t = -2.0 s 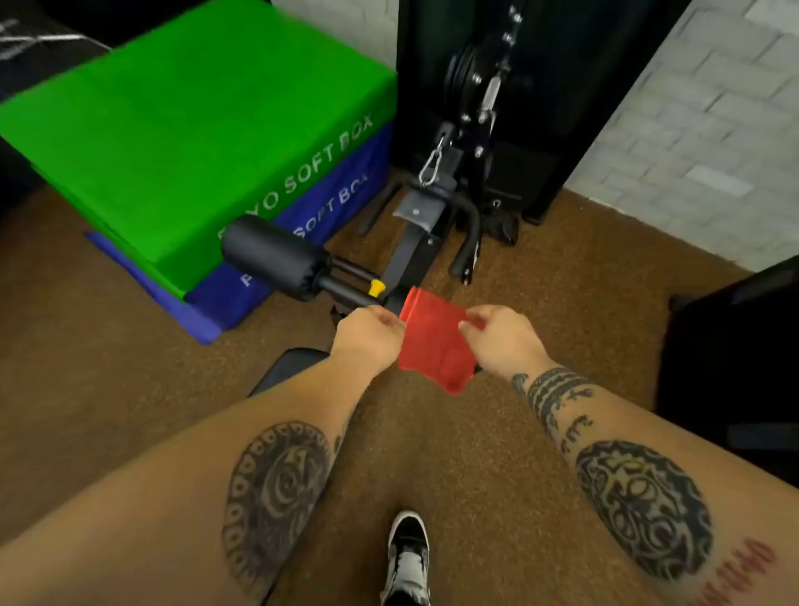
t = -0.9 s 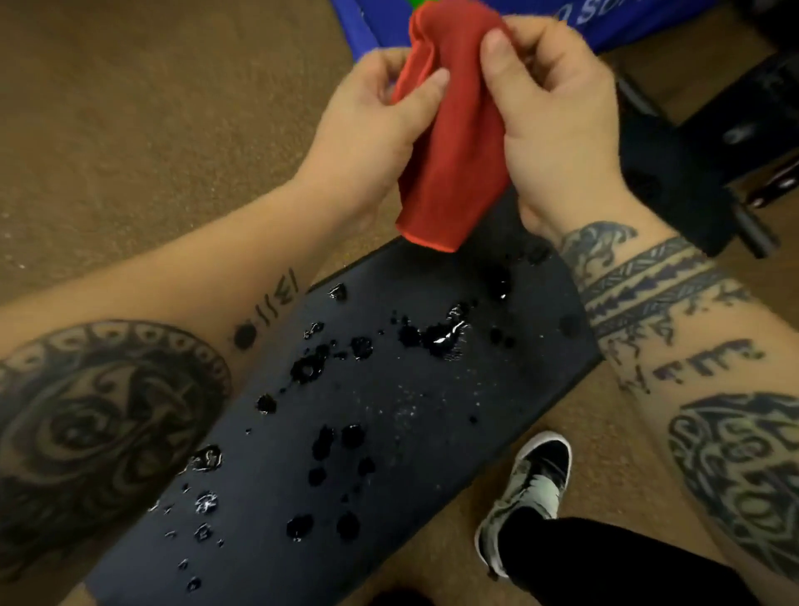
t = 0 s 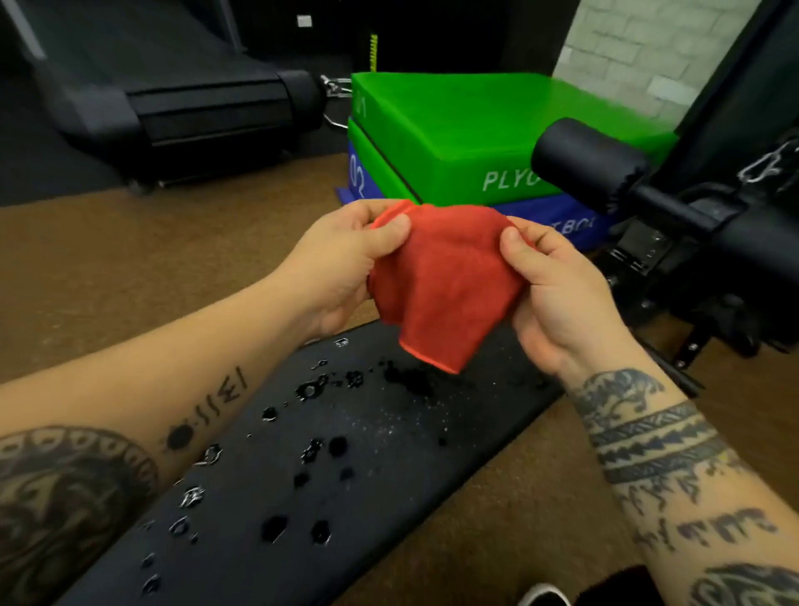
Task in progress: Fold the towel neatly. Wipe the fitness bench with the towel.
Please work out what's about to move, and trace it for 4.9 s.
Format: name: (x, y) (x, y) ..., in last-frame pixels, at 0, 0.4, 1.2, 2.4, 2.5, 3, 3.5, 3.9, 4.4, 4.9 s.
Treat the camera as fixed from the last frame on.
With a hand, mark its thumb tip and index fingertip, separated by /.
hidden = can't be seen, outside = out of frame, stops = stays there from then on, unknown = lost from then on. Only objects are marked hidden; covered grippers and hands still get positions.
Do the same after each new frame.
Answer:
red towel: (447, 282) (418, 344) (174, 382) (69, 470) (98, 485) (114, 513) (96, 569) outside outside (158, 585)
left hand: (411, 228)/(415, 218) (386, 335)/(390, 276) (61, 453)/(78, 438) (51, 415)/(87, 430) (76, 439)/(98, 424) (65, 492)/(76, 440) (78, 496)/(77, 436) (102, 498)/(100, 435) (121, 494)/(121, 431) (137, 473)/(135, 413)
right hand: (498, 235)/(488, 227) (414, 242)/(400, 250) (154, 396)/(157, 343) (69, 489)/(50, 476) (101, 488)/(83, 486) (110, 517)/(93, 503) (103, 578)/(65, 565) outside outside (170, 605)/(165, 570)

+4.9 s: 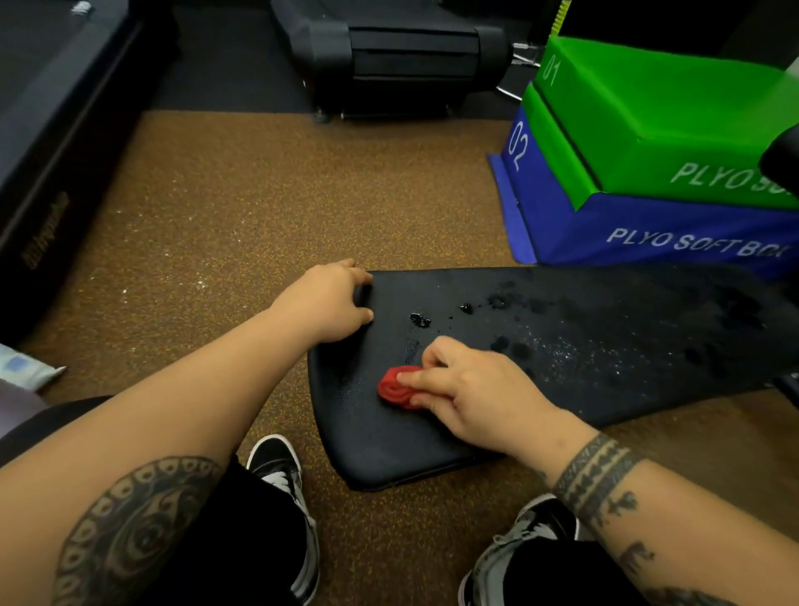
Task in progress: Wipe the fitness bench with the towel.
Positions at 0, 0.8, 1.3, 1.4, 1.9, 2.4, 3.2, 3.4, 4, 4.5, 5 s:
red towel: (398, 387) (403, 291) (465, 268) (461, 270) (415, 269) (479, 322) (489, 359) (499, 416) (472, 462) (557, 409) (540, 398)
left hand: (370, 316)/(368, 275) (373, 303)/(377, 267) (413, 296)/(420, 268) (419, 301)/(426, 271) (387, 293)/(387, 271) (434, 313)/(445, 280) (456, 333)/(471, 307) (456, 331)/(472, 308) (456, 332)/(471, 308) (503, 364)/(518, 340) (502, 371)/(526, 349)
right hand: (412, 401)/(397, 383) (403, 303)/(403, 289) (465, 271)/(461, 256) (461, 275)/(454, 261) (413, 275)/(411, 271) (487, 323)/(469, 312) (491, 371)/(477, 347) (506, 415)/(484, 394) (471, 496)/(461, 450) (563, 423)/(557, 394) (534, 405)/(537, 389)

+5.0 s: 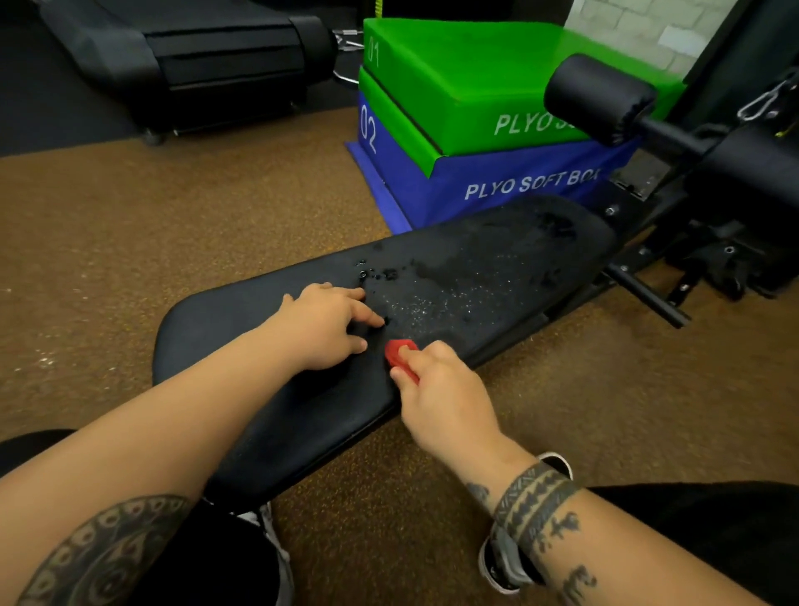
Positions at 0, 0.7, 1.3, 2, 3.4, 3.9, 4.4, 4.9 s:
red towel: (401, 356) (393, 321) (360, 277) (345, 255) (349, 241) (375, 230) (500, 248) (485, 313)
left hand: (368, 344)/(386, 316) (331, 321)/(332, 282) (332, 312)/(326, 271) (324, 291)/(308, 259) (335, 209)/(332, 201) (352, 188)/(370, 205) (471, 188)/(517, 225) (377, 289)/(373, 273)
right hand: (393, 365)/(399, 350) (395, 339)/(387, 317) (362, 280)/(354, 266) (341, 261)/(342, 251) (358, 186)/(356, 207) (366, 178)/(378, 177) (477, 269)/(489, 199) (483, 314)/(490, 306)

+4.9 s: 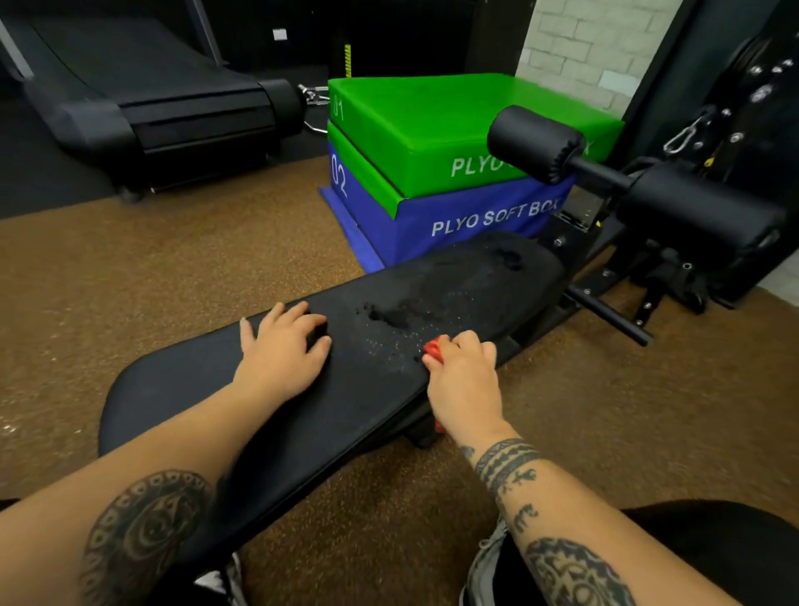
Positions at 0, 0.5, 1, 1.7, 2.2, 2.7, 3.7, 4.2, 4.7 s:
red towel: (433, 351) (418, 341) (382, 336) (375, 379) (420, 361) (400, 410) (457, 367) (469, 316) (477, 321)
left hand: (328, 336)/(326, 320) (326, 335)/(324, 318) (327, 334)/(326, 316) (328, 336)/(326, 317) (331, 340)/(325, 316) (331, 338)/(325, 316) (370, 314)/(358, 290) (352, 323)/(343, 310) (355, 322)/(344, 309)
right hand: (429, 353)/(439, 344) (418, 346)/(417, 344) (386, 341)/(376, 332) (391, 377)/(367, 384) (430, 374)/(412, 357) (425, 420)/(395, 403) (470, 367)/(457, 350) (473, 320)/(466, 316) (475, 303)/(467, 297)

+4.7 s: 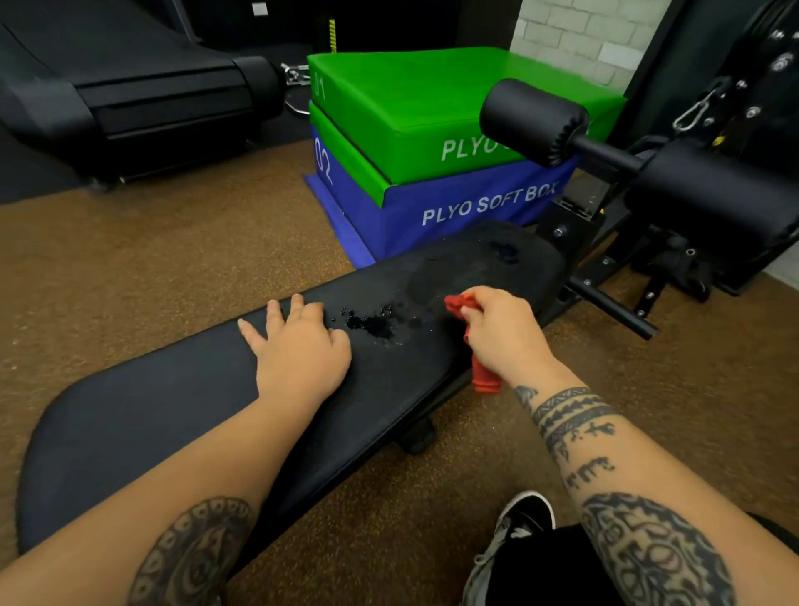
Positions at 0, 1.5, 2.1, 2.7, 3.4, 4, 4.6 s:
red towel: (469, 327) (380, 296) (392, 338) (395, 375) (353, 340) (383, 348) (363, 289)
left hand: (330, 333)/(319, 316) (300, 318)/(302, 300) (299, 319)/(301, 300) (299, 318)/(301, 299) (366, 292)/(368, 270) (397, 362)/(388, 350) (371, 295)/(369, 286)
right hand: (467, 307)/(458, 301) (399, 294)/(372, 296) (406, 341)/(385, 337) (406, 377)/(383, 376) (442, 274)/(411, 277) (421, 336)/(432, 312) (422, 335)/(432, 314)

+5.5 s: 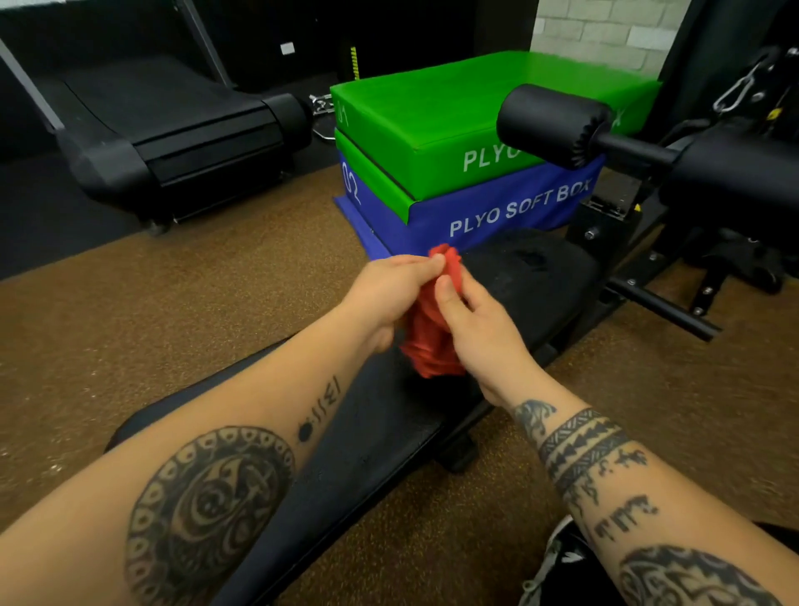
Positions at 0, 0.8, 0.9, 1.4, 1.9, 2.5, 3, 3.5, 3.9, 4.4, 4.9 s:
red towel: (432, 320) (468, 411) (444, 350) (409, 375) (445, 387) (485, 360) (530, 306) (558, 295) (581, 291) (494, 320) (499, 281)
left hand: (442, 258)/(447, 271) (344, 328)/(348, 316) (343, 328)/(346, 315) (345, 327)/(347, 313) (348, 331)/(359, 315) (435, 324)/(438, 308) (449, 298)/(450, 287) (455, 301)/(447, 284) (449, 299)/(444, 281) (400, 304)/(400, 283) (398, 303)/(394, 288)
right hand: (433, 279)/(435, 257) (439, 403)/(442, 414) (433, 333)/(428, 348) (417, 384)/(403, 377) (451, 404)/(437, 383) (495, 369)/(485, 357) (539, 316)/(535, 304) (565, 306)/(563, 290) (578, 296)/(582, 284) (493, 329)/(494, 318) (501, 284)/(502, 280)

